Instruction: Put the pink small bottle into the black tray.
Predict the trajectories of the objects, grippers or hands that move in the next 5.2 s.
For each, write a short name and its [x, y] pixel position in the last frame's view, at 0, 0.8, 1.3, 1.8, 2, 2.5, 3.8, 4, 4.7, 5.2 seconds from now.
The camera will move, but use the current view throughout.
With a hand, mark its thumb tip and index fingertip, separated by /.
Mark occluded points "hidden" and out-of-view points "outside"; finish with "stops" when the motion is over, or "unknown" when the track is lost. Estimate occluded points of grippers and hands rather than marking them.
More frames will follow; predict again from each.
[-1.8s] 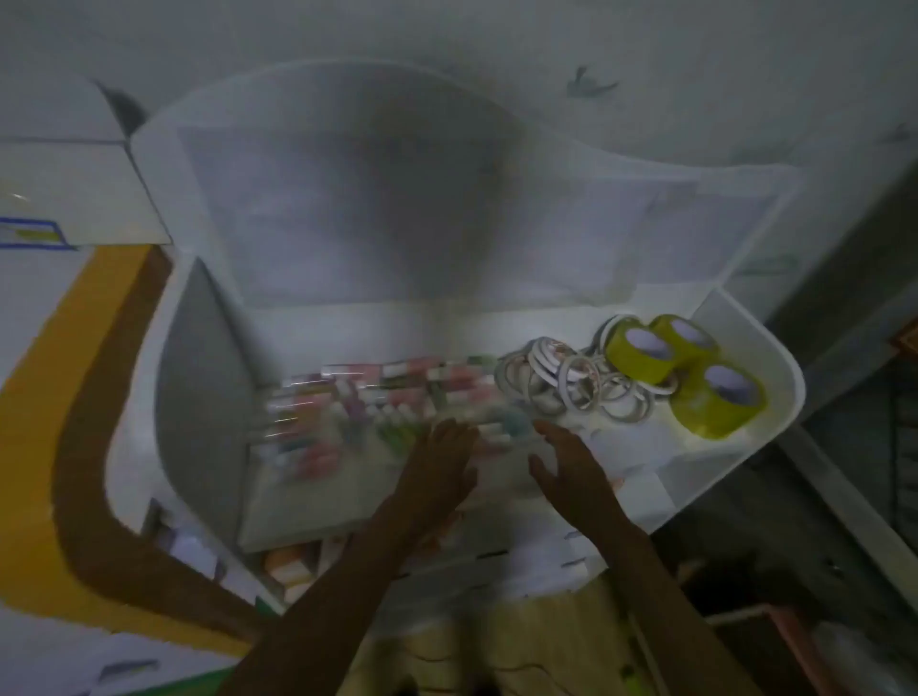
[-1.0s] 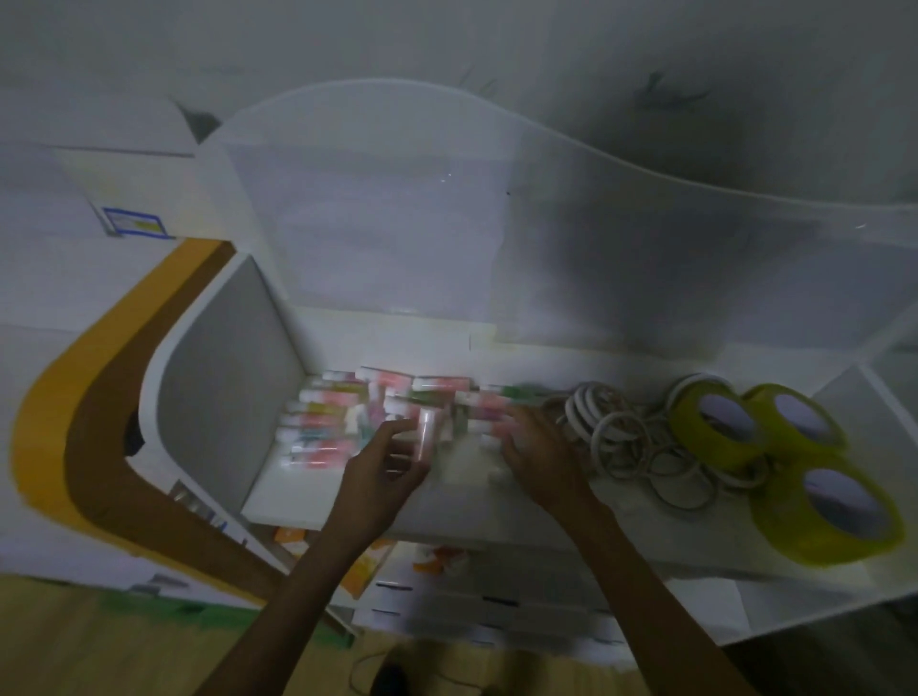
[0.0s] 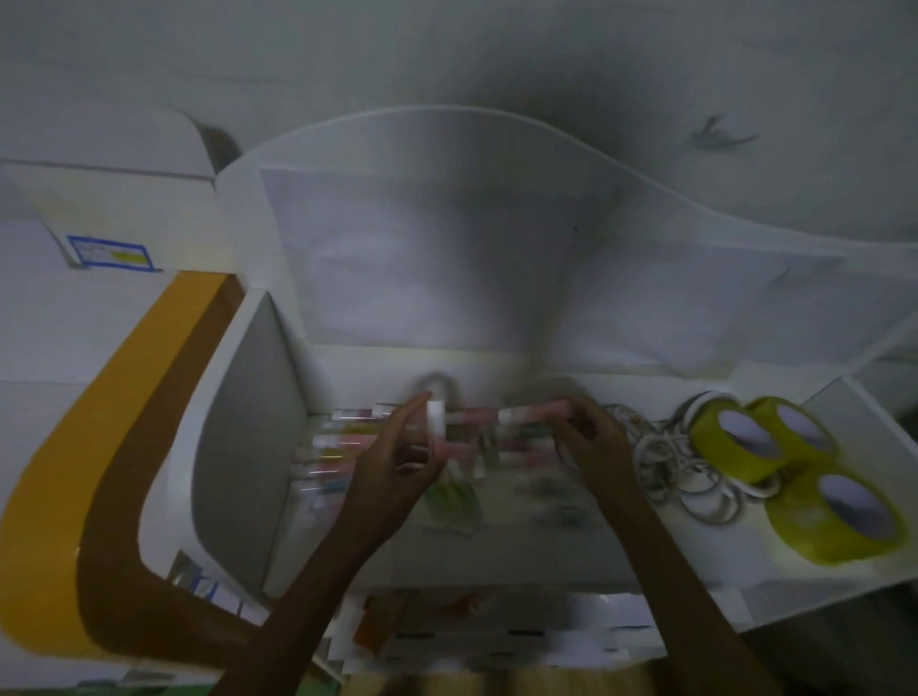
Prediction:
small pink bottle with white cap: [436, 428] [204, 623] outside outside outside [48, 416] [68, 423] stops
small pink bottle with white cap: [532, 413] [374, 506] outside outside outside [81, 427] [75, 418] [61, 423] [78, 424] [78, 424]
left hand: [449, 456]/[432, 399] [180, 652]/[206, 618] outside outside outside [32, 415]/[35, 384] [44, 436]/[52, 387] [17, 458]/[26, 395] outside outside
right hand: [549, 420]/[551, 420] [384, 485]/[377, 460] outside outside outside [71, 421]/[105, 395] [65, 419]/[81, 399] [57, 424]/[60, 404] [46, 450]/[70, 398] outside

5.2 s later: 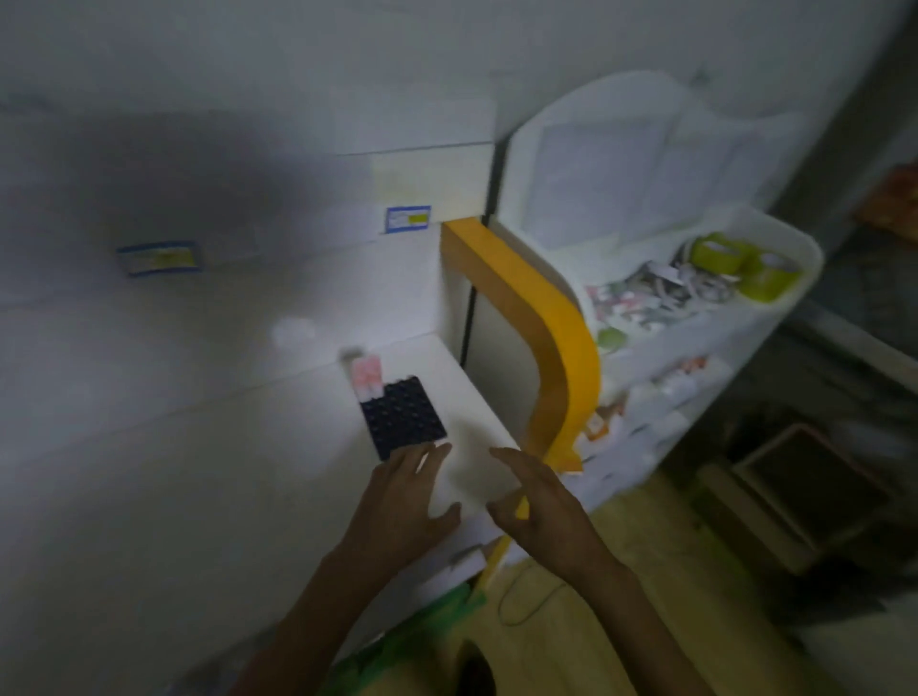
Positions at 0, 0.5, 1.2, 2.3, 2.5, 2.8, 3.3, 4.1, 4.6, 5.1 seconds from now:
small pink bottle with white cap: hidden hidden hidden [621, 278] [654, 269] [658, 266] [650, 262] [666, 330] [532, 548] [368, 442]
small pink bottle with white cap: hidden hidden hidden [620, 306] [620, 306] [620, 305] [650, 271] [658, 315] [566, 464] [433, 405]
left hand: [459, 505]/[445, 452] [679, 511]/[666, 458] [682, 358]/[647, 339] [626, 279]/[619, 275] [656, 271]/[661, 259] [658, 270]/[663, 251] [654, 267]/[649, 249] [668, 349]/[656, 313] [539, 549]/[509, 523] [383, 442]/[359, 412]
right hand: [488, 502]/[493, 450] [700, 488]/[713, 444] [692, 358]/[685, 331] [638, 292]/[627, 294] [636, 305]/[632, 304] [635, 309]/[635, 302] [655, 270]/[657, 257] [653, 314]/[650, 292] [556, 464]/[550, 432] [428, 402]/[422, 378]

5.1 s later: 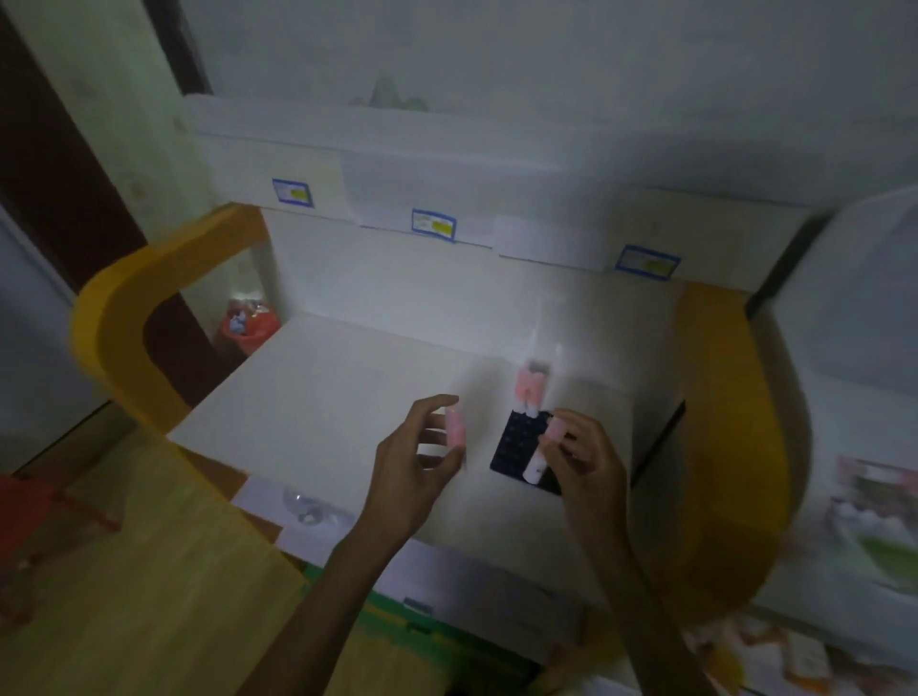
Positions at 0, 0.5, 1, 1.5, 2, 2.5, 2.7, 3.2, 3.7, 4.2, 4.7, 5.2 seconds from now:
small pink bottle with white cap: [455, 429] [540, 369] [547, 388] stops
small pink bottle with white cap: [545, 448] [588, 419] [587, 415] [586, 406] [572, 394] [557, 393] stops
left hand: [470, 441]/[461, 399] [546, 362]/[547, 337] [553, 380]/[556, 359] [550, 402]/[545, 368] [532, 408]/[537, 355] [504, 403]/[509, 350] [500, 403]/[504, 350] [494, 408]/[499, 354] [526, 461]/[544, 411] outside/[692, 655] outside outside
right hand: [544, 443]/[555, 418] [590, 412]/[606, 395] [590, 408]/[605, 391] [584, 402]/[599, 382] [571, 388]/[580, 373] [557, 387]/[563, 377] [556, 396]/[557, 381] [556, 405]/[570, 379] [552, 479]/[593, 439] outside outside outside

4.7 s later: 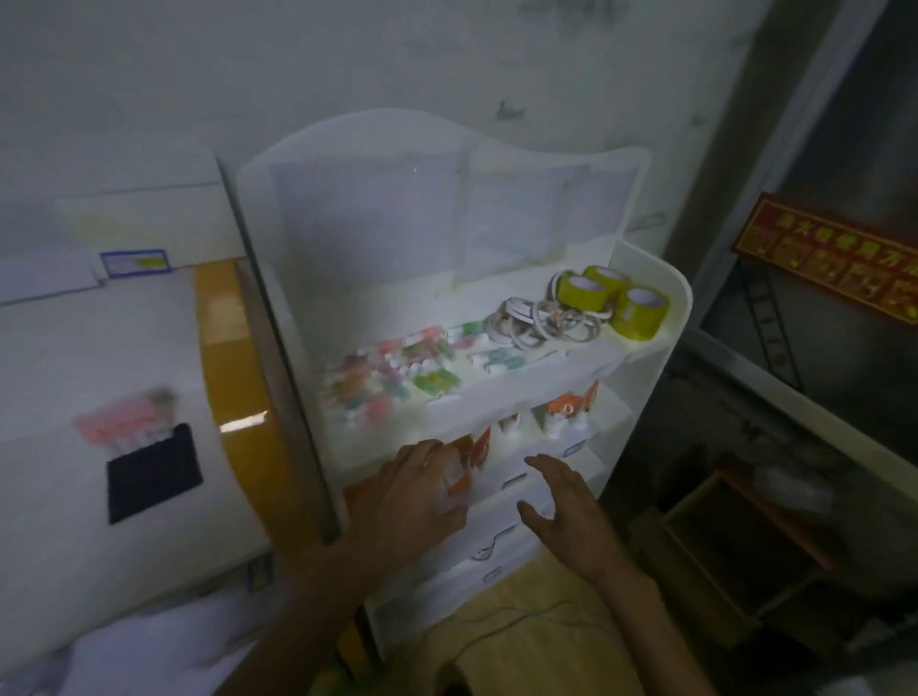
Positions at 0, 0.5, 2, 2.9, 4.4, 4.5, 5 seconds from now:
small pink bottle with white cap: hidden hidden [390, 341] [393, 309] [116, 589] [45, 643] outside
small pink bottle with white cap: hidden hidden [430, 321] [441, 311] [212, 514] [154, 555] [77, 524]
left hand: [466, 501]/[457, 451] [462, 386]/[443, 362] [399, 346]/[386, 335] [397, 305]/[398, 302] [148, 589]/[74, 561] [71, 646]/outside outside
right hand: [515, 502]/[523, 455] [499, 384]/[498, 356] [446, 321]/[445, 309] [458, 306]/[458, 296] [205, 505]/[170, 489] [137, 557]/[95, 538] [58, 524]/[61, 488]

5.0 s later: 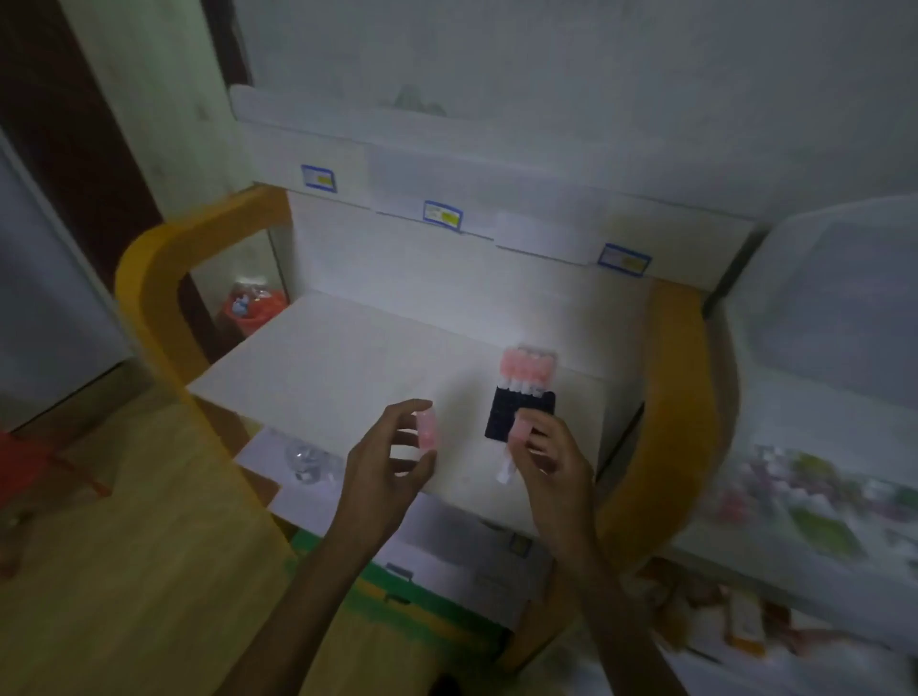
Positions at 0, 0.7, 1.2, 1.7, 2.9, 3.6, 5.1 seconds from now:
small pink bottle with white cap: [426, 433] [493, 334] [486, 331] [491, 331] [503, 344] stops
small pink bottle with white cap: [514, 448] [566, 377] [555, 368] [552, 373] stops
left hand: [439, 455]/[431, 411] [498, 359]/[503, 327] [488, 358]/[496, 330] [492, 360]/[502, 332] [507, 366]/[513, 346] [507, 367]/[512, 354] [587, 613]/[639, 574]
right hand: [510, 442]/[520, 417] [570, 372]/[581, 360] [560, 369]/[564, 351] [552, 375]/[555, 363] [550, 375]/[564, 362] [554, 380]/[570, 365] [639, 635]/[698, 612]

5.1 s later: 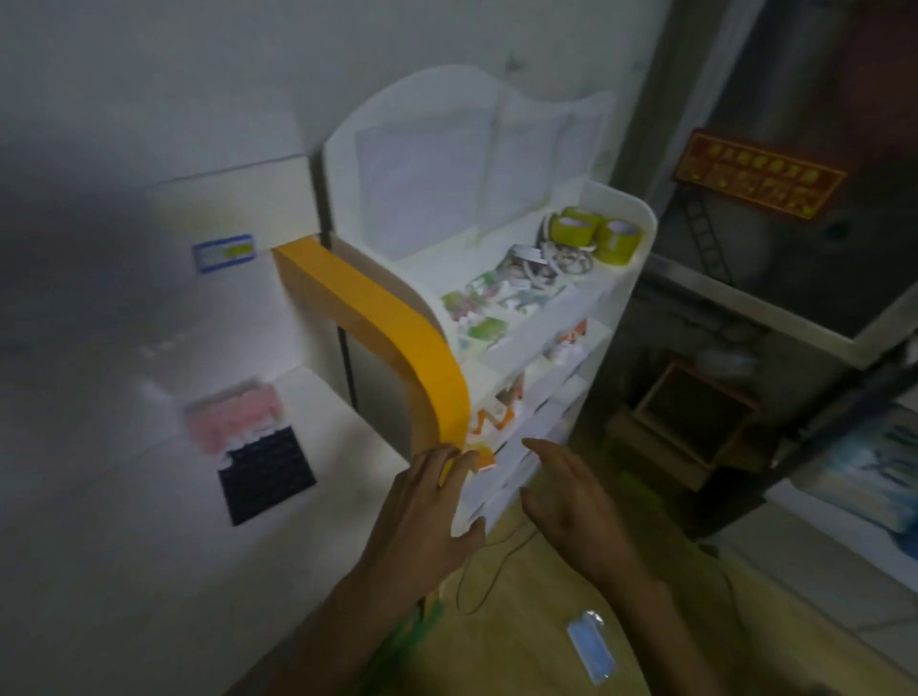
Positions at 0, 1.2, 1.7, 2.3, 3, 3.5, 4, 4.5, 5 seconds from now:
small pink bottle with white cap: hidden hidden hidden [460, 345] [475, 301] [461, 326] [470, 339] [476, 331] [523, 370]
small pink bottle with white cap: hidden hidden hidden [470, 351] [462, 354] [465, 334] [477, 317] [507, 284] [537, 286]
left hand: [493, 517]/[488, 458] [501, 323]/[472, 301] [476, 339]/[445, 319] [478, 347]/[462, 351] [476, 302]/[475, 283] [467, 325]/[455, 314] [472, 345]/[471, 322] [487, 332]/[467, 318] [533, 375]/[511, 355]
right hand: [522, 487]/[528, 437] [518, 318]/[506, 296] [485, 307]/[472, 297] [484, 317]/[464, 309] [469, 357]/[458, 356] [463, 339]/[459, 334] [473, 319]/[471, 312] [492, 280]/[485, 275] [512, 293]/[508, 283]

